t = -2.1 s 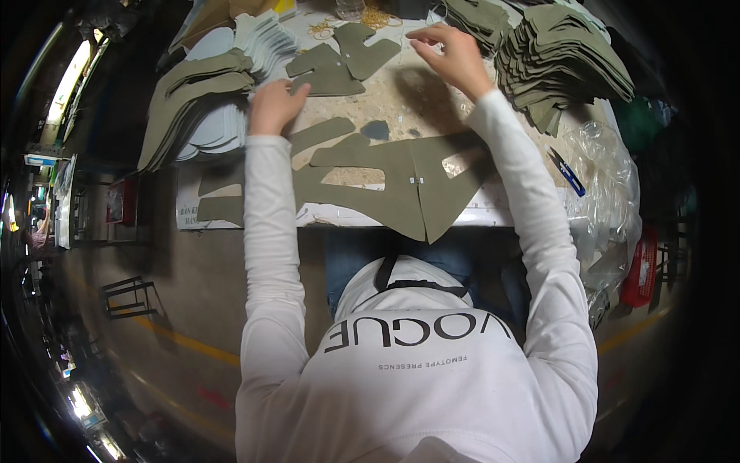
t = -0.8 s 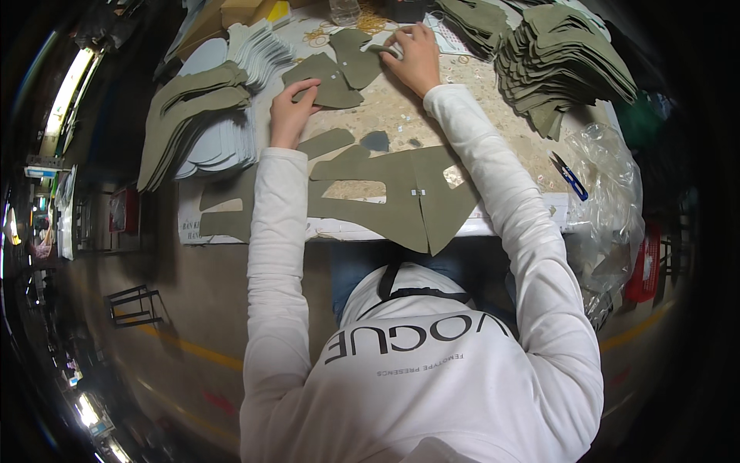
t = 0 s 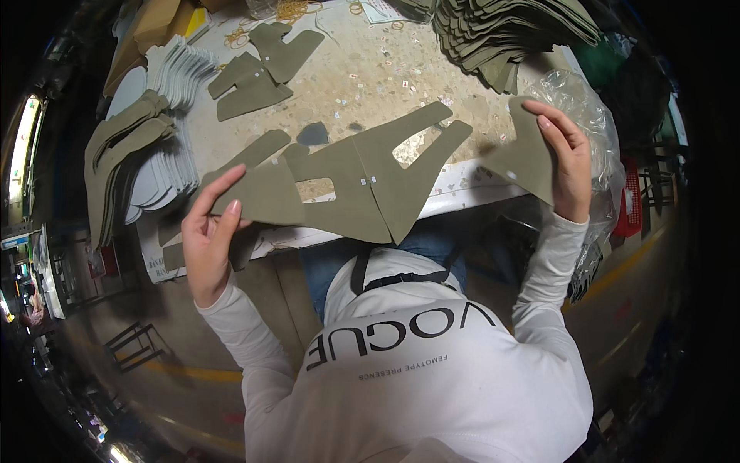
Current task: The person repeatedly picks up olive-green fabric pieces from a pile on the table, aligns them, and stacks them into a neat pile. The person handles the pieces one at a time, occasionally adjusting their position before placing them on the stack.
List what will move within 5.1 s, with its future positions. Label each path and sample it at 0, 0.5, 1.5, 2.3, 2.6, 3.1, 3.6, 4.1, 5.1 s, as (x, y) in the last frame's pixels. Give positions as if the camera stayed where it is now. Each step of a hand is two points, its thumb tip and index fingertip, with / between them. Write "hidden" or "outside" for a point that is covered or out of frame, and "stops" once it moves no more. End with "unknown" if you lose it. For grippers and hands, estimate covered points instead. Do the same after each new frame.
small olive-green notched fabric piece: (261, 193) (326, 170) (340, 191) (323, 181) (323, 181) (342, 173) (320, 181) (358, 181) hidden
small olive-green notched fabric piece: (526, 156) (465, 127) (394, 178) (408, 147) (272, 201) (284, 199) (296, 199) (297, 201) (302, 187)
large olive-green forked fabric piece: (348, 193) (348, 193) (348, 193) (348, 193) (348, 193) (378, 205) (415, 199) (384, 202) (330, 195)
large olive-green forked fabric piece: (394, 185) (394, 185) (394, 185) (417, 186) (275, 230) (291, 227) (300, 232) (297, 241) (327, 186)
left hand: (237, 203)/(235, 167) (328, 219)/(317, 189) (340, 234)/(332, 208) (395, 206)/(408, 161) (253, 241)/(263, 191) (271, 232)/(262, 201) (261, 233)/(253, 213) (260, 233)/(255, 211) (290, 233)/(281, 207)
right hand: (542, 114)/(530, 98) (488, 153)/(489, 126) (419, 219)/(409, 175) (427, 234)/(420, 209) (421, 189)/(409, 166) (398, 194)/(378, 148) (459, 188)/(422, 118) (410, 181)/(384, 151) (308, 232)/(285, 202)

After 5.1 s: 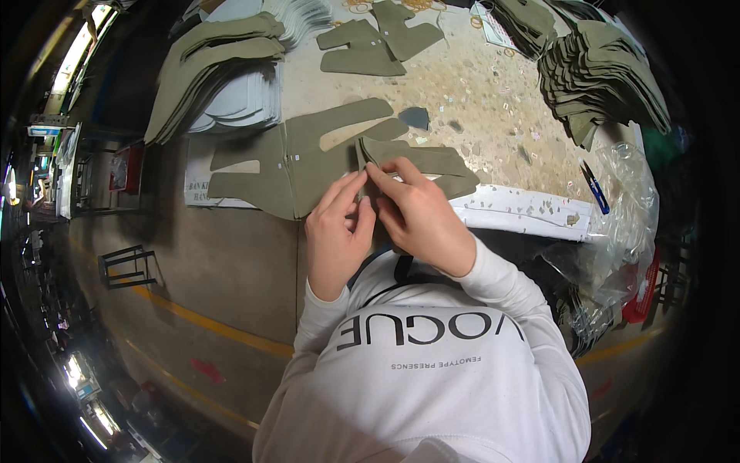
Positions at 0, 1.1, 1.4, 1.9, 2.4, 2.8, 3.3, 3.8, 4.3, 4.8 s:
small olive-green notched fabric piece: (391, 160) (173, 40) hidden hidden hidden hidden hidden hidden hidden hidden
large olive-green forked fabric piece: (416, 177) (185, 56) hidden hidden hidden hidden hidden hidden hidden hidden
large olive-green forked fabric piece: (414, 168) (185, 49) (194, 65) (203, 49) stops
large olive-green forked fabric piece: (312, 159) (312, 159) (312, 159) (312, 159) (312, 159) (312, 159) (312, 159) (314, 155) (322, 155) (417, 158)
left hand: (363, 200)/(363, 172) (153, 68)/(165, 27) (157, 99)/(153, 75) (391, 31)/(394, 3) (439, 12)/outside (443, 13)/outside (302, 107)/(303, 102) (309, 175)/(291, 175) (320, 174)/(304, 138) (410, 189)/(393, 124)
right hand: (384, 204)/(371, 168) (461, 148)/(454, 128) (467, 113)/(460, 89) outside outside outside outside (507, 81)/(498, 59) (365, 244)/(349, 225) (506, 127)/(441, 110)

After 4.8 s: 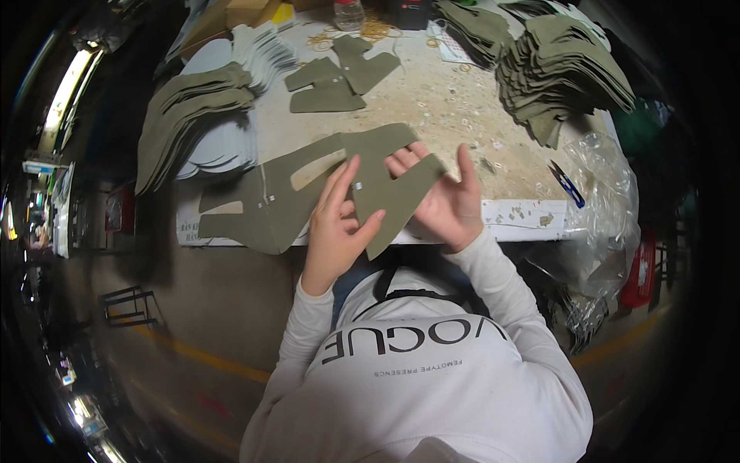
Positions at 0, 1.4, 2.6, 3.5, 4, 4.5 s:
large olive-green forked fabric piece: (382, 185) (431, 177) (434, 192) stops
large olive-green forked fabric piece: (257, 208) (254, 209) (390, 199) stops
left hand: (378, 215)/(356, 157) (265, 256)/(263, 237) (373, 239)/(367, 211) (304, 213)/(308, 201) (344, 107)/(340, 93) (348, 103)/(343, 98)
right hand: (462, 143)/(400, 137) (434, 228)/(426, 208) (440, 252)/(434, 221) (462, 223)/(456, 198) (369, 92)/(357, 75) (375, 85)/(366, 76)

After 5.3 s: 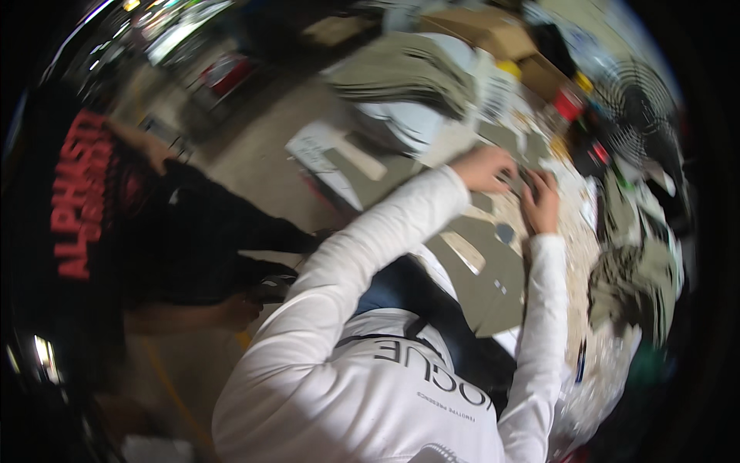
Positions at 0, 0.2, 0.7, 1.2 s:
left hand: (505, 187)/(509, 176) (503, 183)/(506, 175) (491, 168)/(496, 164) (495, 221)/(517, 215)
right hand: (526, 187)/(528, 170) (519, 186)/(522, 171) (522, 183)/(530, 163) (549, 430)/(560, 436)

